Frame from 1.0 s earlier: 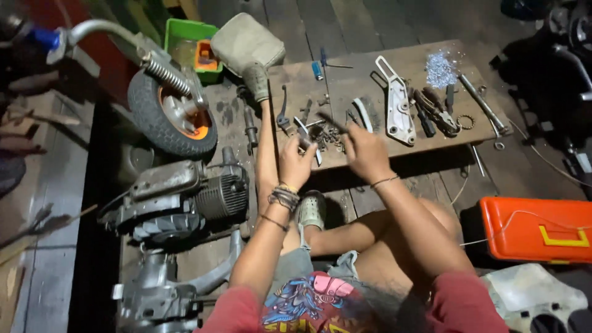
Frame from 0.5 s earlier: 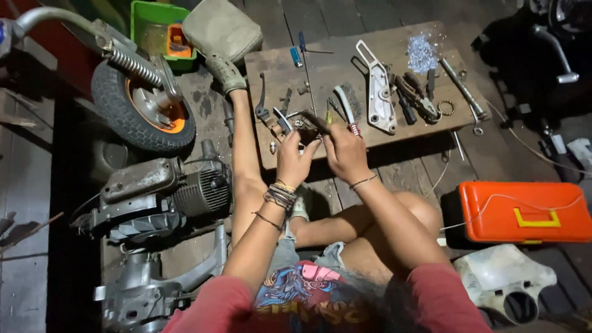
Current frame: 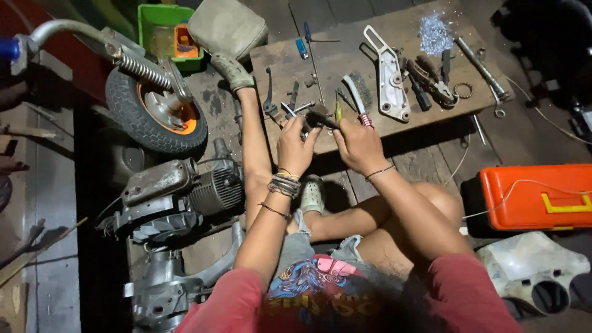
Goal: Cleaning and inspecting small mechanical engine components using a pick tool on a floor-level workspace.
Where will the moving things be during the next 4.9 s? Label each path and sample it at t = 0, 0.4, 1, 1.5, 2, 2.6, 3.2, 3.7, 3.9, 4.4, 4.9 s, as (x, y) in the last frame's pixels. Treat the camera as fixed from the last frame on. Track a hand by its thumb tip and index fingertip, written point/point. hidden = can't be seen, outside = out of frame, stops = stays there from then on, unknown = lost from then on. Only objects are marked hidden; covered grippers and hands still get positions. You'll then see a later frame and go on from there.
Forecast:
black-handled wire brush: (326, 121) (324, 122) (324, 125) (326, 122) (329, 112) (336, 117) (337, 117) (331, 122) (322, 122) (322, 119) (435, 127)
small dark metal engine part: (305, 130) (305, 128) (314, 137) (311, 133) (308, 116) (318, 119) (317, 121) (314, 131) (312, 130) (314, 133) (374, 130)
left hand: (319, 131)/(309, 126) (316, 130)/(308, 130) (329, 136)/(320, 135) (322, 134)/(313, 134) (319, 117)/(311, 115) (328, 124)/(321, 117) (326, 124)/(321, 121) (326, 132)/(318, 132) (323, 134)/(316, 128) (326, 135)/(318, 133) (372, 132)/(375, 127)
right hand: (336, 133)/(344, 136) (333, 134)/(341, 138) (334, 135)/(340, 140) (335, 133)/(343, 139) (342, 126)/(349, 133) (345, 128)/(350, 133) (346, 130)/(353, 137) (341, 133)/(350, 139) (330, 133)/(338, 139) (329, 130)/(338, 135) (426, 141)/(416, 136)

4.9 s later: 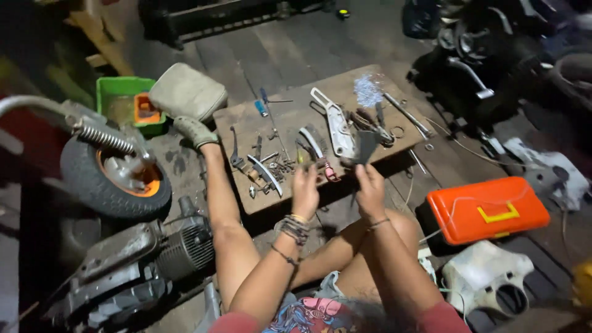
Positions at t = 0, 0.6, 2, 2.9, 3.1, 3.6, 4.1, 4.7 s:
black-handled wire brush: (364, 154) (487, 251) outside (352, 157) (313, 153) (300, 166) (304, 171) (306, 171)
small dark metal engine part: (315, 166) (426, 212) (435, 275) (334, 160) (306, 166) (292, 176) (284, 176) (303, 181)
left hand: (313, 168)/(316, 163) (416, 200)/(425, 203) (424, 262)/(449, 271) (343, 164)/(338, 163) (317, 163)/(311, 168) (303, 174)/(297, 177) (294, 176)/(286, 180) (310, 187)/(306, 184)
right hand: (361, 166)/(352, 164) (491, 249)/(472, 239) outside/(467, 313) (356, 169)/(354, 160) (327, 162)/(330, 163) (312, 171)/(311, 175) (314, 175)/(319, 184) (316, 182)/(318, 173)

